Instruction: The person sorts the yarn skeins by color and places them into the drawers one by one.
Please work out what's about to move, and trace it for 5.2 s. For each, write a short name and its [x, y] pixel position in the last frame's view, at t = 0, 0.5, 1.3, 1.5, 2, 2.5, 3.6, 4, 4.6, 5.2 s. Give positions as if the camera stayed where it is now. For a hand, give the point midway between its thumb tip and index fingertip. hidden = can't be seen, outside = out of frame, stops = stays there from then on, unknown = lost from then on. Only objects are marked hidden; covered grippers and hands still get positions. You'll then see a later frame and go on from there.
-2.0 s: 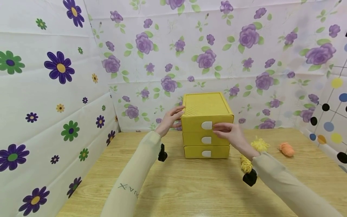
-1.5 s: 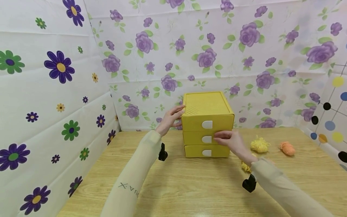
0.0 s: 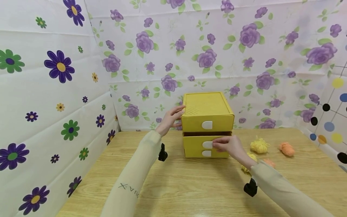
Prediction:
yellow drawer with white handle: [207, 143] [208, 147] [209, 150] stops
right hand: [209, 142] [211, 148] [213, 152] [213, 153] [213, 154] [215, 152] [240, 137] [247, 134] [257, 138] [261, 150]

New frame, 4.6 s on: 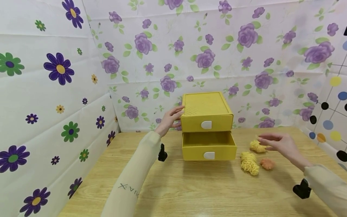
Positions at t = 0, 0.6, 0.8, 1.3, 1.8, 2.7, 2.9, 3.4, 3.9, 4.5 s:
small orange yarn skein: [267, 164] [267, 164] [267, 164] [267, 164] [267, 164] [263, 153] [260, 150] [252, 141] [240, 136] [216, 136]
right hand: [256, 137] [260, 149] [261, 152] [262, 159] [261, 161] [258, 151] [256, 147] [248, 138] [236, 134] [214, 134]

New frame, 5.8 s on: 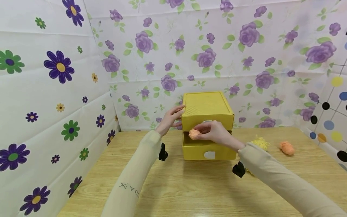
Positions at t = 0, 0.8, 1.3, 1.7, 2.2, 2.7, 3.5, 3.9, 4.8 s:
right hand: [192, 133] [199, 129] [216, 123] [231, 122] [251, 121] [269, 126] [281, 135] [283, 138] [283, 142]

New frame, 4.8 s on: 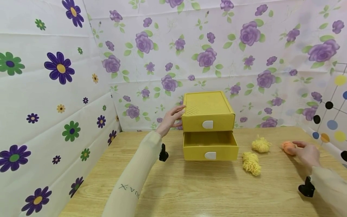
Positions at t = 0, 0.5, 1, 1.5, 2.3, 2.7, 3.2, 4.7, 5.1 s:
larger orange yarn skein: [290, 148] [290, 148] [287, 146] [281, 141] [263, 133] [258, 133] [247, 133] [216, 137] [216, 146]
right hand: [285, 142] [283, 144] [281, 142] [277, 137] [262, 130] [257, 130] [246, 129] [214, 134] [214, 133]

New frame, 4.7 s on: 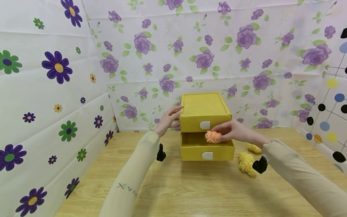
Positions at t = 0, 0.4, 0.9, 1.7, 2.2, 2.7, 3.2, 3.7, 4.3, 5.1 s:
yellow drawer with white handle: [207, 151] [207, 151] [207, 151] [207, 151] [207, 151] [207, 152] [206, 149] [205, 145] [205, 141] [205, 139]
larger orange yarn skein: [213, 137] [213, 146] hidden hidden hidden hidden hidden hidden hidden hidden
right hand: [211, 135] [211, 134] [212, 134] [212, 146] [211, 151] [209, 153] [207, 150] [206, 144] [205, 140] [206, 138]

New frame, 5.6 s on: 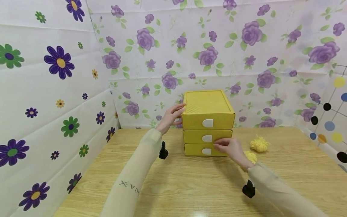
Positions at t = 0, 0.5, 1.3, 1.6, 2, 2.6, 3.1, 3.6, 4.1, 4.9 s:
yellow drawer with white handle: [207, 150] [207, 150] [207, 151] [207, 153] [207, 157] [209, 162] [209, 165] stops
right hand: [211, 144] [208, 148] [208, 150] [208, 153] [209, 157] [211, 163] [211, 166] [211, 167] [221, 157] [245, 147]

